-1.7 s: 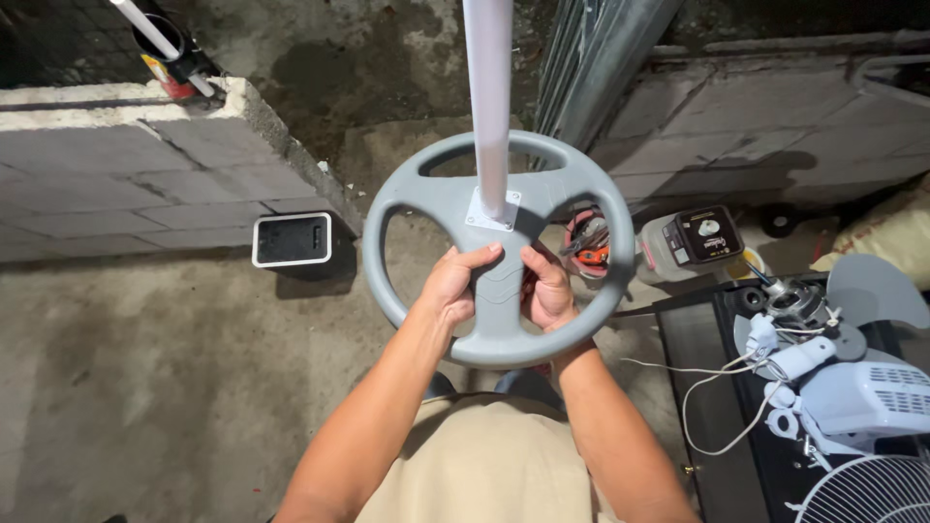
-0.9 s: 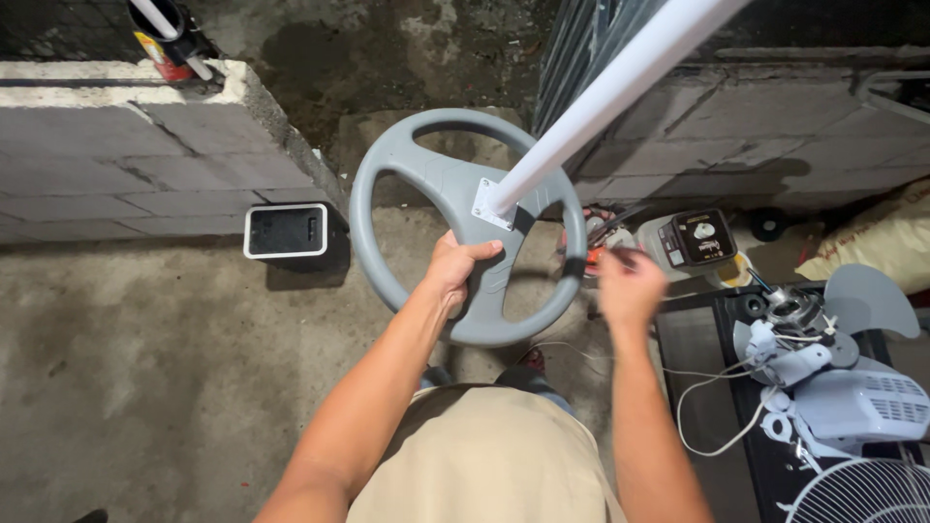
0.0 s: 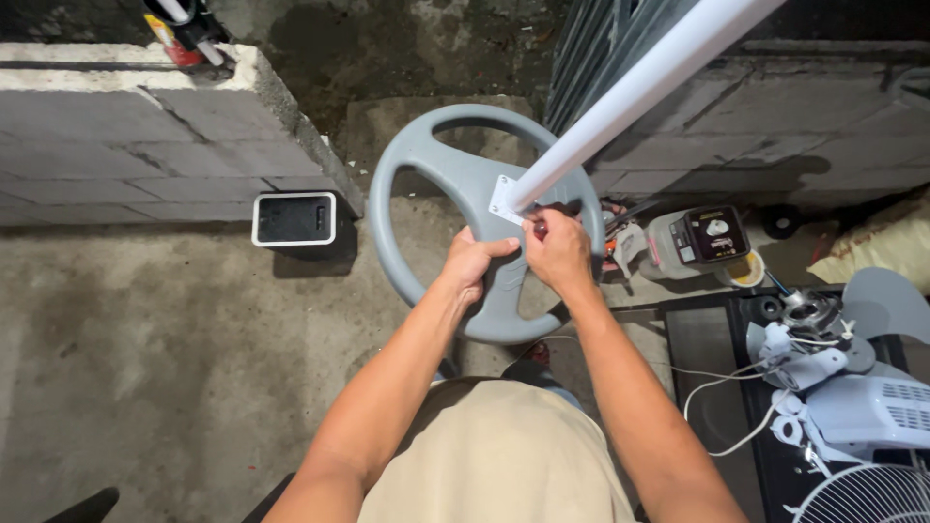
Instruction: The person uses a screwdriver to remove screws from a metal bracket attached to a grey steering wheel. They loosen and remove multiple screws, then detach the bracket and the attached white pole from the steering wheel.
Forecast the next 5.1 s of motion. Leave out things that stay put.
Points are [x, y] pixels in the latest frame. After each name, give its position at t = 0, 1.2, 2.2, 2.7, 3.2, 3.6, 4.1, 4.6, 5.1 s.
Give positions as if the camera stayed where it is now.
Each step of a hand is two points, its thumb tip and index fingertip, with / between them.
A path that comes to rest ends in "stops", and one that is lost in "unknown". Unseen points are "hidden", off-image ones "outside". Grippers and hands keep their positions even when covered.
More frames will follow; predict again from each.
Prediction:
red-handled screwdriver: [539, 228] [537, 223] [544, 225] [540, 228] [530, 231] [526, 242] [532, 247] stops
left hand: [515, 242]/[509, 223] [516, 239]/[509, 216] [522, 240]/[513, 218] [521, 243]/[514, 220] [507, 225]/[508, 219] stops
right hand: [526, 224]/[534, 220] [524, 225]/[527, 212] [532, 222]/[536, 211] [532, 230]/[529, 216] [519, 226]/[525, 220] [511, 238]/[519, 227] [520, 238]/[526, 229] [517, 236]/[531, 231] [526, 240]/[525, 230]

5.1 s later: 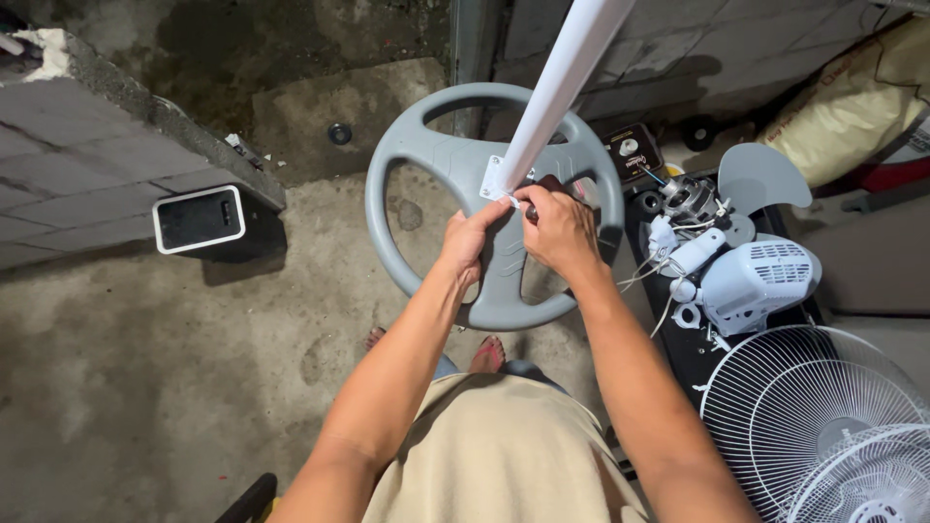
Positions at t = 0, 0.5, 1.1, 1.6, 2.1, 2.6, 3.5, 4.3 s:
grey wheel-shaped base with white pole: [494, 198] [494, 200] [503, 206] [518, 215] [520, 222] [517, 221] [505, 208] [510, 196]
red-handled screwdriver: [530, 214] [536, 211] [607, 238] [686, 315] [673, 320] [676, 321] hidden hidden
small metal screw: [487, 192] [490, 194] [495, 199] [507, 210] [505, 214] [501, 213] [476, 199] [482, 189]
left hand: [503, 201]/[506, 198] [505, 204]/[507, 199] [512, 210]/[515, 207] [523, 223]/[525, 220] [523, 227]/[523, 226] [520, 225]/[522, 221] [495, 213]/[502, 209] [505, 201]/[503, 199]
right hand: [523, 207]/[520, 197] [523, 205]/[526, 197] [585, 225]/[594, 220] [668, 303]/[679, 308] [656, 313]/[666, 313] [662, 315]/[671, 312] [523, 224]/[505, 219] [531, 213]/[511, 205]

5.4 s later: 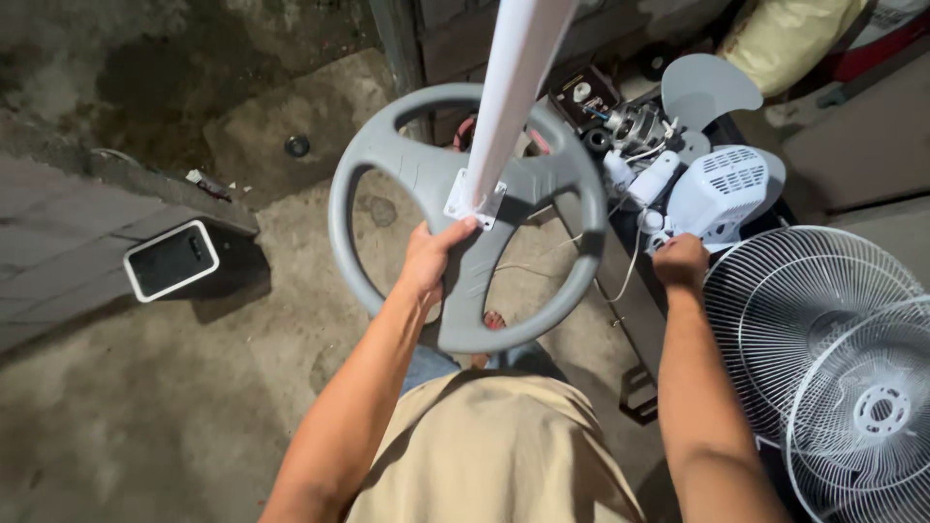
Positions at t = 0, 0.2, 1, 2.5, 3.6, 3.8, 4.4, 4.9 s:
grey wheel-shaped base with white pole: [468, 208] [466, 211] [457, 214] [394, 190] [381, 195] [375, 201] stops
red-handled screwdriver: hidden hidden [657, 192] [418, 176] [381, 189] [373, 195] stops
small metal screw: [452, 209] [455, 213] [439, 211] [369, 202] [361, 209] stops
left hand: [471, 224]/[471, 214] [476, 227]/[473, 218] [454, 218]/[451, 208] [388, 195]/[393, 183] [367, 198]/[386, 191] [361, 204]/[376, 189] stops
right hand: [666, 241]/[667, 244] [665, 237]/[665, 238] [627, 200]/[630, 188] [400, 172]/[411, 157] [378, 128]/[387, 160] [383, 119]/[388, 168] [348, 165]/[371, 152] [361, 178]/[376, 163]

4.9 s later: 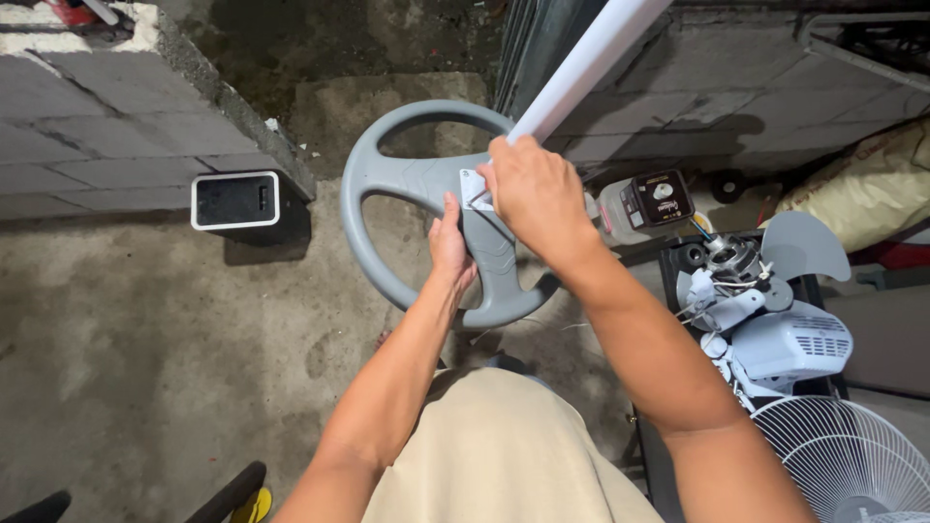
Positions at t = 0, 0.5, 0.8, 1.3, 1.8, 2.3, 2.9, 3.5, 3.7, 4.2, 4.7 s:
left hand: [447, 195]/[466, 196] [450, 196]/[465, 187] [451, 195]/[462, 188] [459, 195]/[468, 194] [456, 194]/[466, 191] [454, 193]/[462, 193] [462, 195]/[461, 186] stops
right hand: [484, 175]/[503, 167] [485, 177]/[501, 164] [470, 179]/[492, 159] [481, 172]/[502, 154] [481, 167]/[491, 154] [494, 179]/[490, 168] [471, 175]/[498, 159] [484, 174]/[490, 162] [474, 176]/[484, 159] [478, 171]/[502, 158] [486, 171]/[495, 160]

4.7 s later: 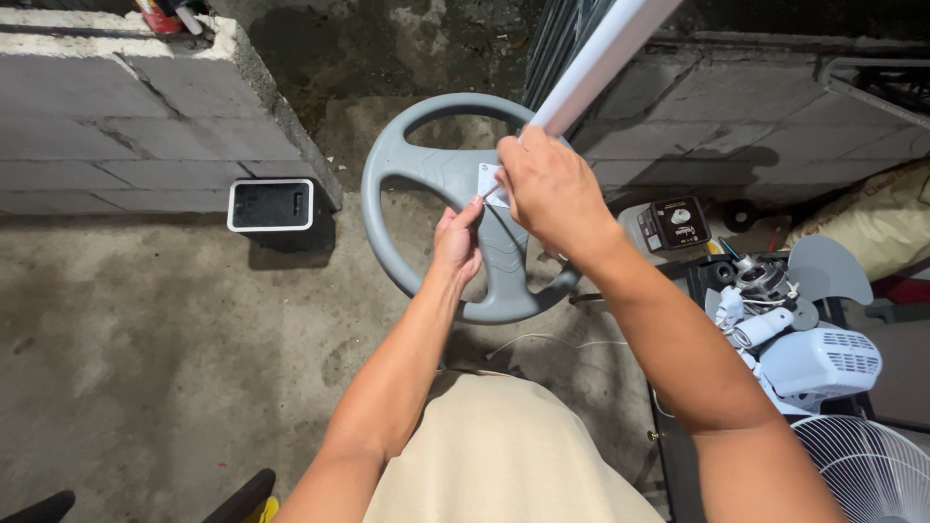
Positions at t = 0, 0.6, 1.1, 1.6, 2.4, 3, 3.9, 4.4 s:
red-handled screwdriver: [494, 187] [502, 172] [496, 187] [501, 184] [499, 184] [505, 172] stops
right hand: [501, 176]/[511, 166] [495, 180]/[499, 155] [505, 177]/[525, 160] [516, 188]/[517, 171] [505, 178]/[516, 162] [505, 184]/[505, 156] [499, 174]/[523, 155] [510, 169]/[515, 150]

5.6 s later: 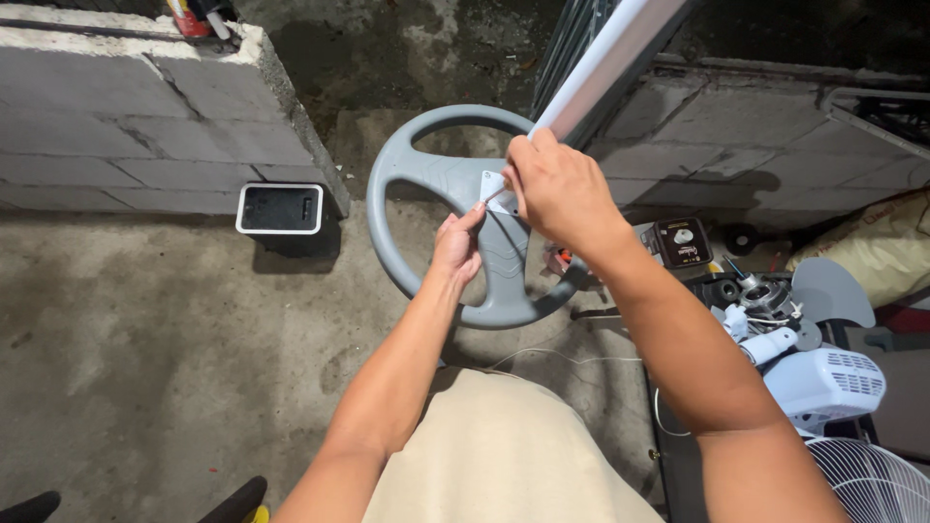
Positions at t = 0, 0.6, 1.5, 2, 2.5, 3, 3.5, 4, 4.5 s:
grey wheel-shaped base with white pole: [482, 205] [484, 203] [482, 205] [482, 203] [483, 203] [484, 203] [502, 201] [534, 212] [565, 227]
red-handled screwdriver: [501, 187] [502, 185] [505, 180] [517, 163] [517, 192] hidden hidden hidden [672, 445]
left hand: [480, 205]/[484, 200] [482, 203]/[477, 205] [481, 205]/[481, 204] [481, 204]/[481, 204] [476, 201]/[483, 199] [476, 203]/[481, 203] [494, 203]/[500, 200] [526, 213]/[527, 214] [553, 224]/[556, 226]
right hand: [505, 175]/[517, 164] [502, 186]/[501, 167] [508, 194]/[510, 166] [513, 169]/[511, 140] [505, 192]/[507, 182] [489, 206]/[497, 203] [518, 204]/[526, 199] [662, 267]/[666, 264] [711, 374]/[713, 380]

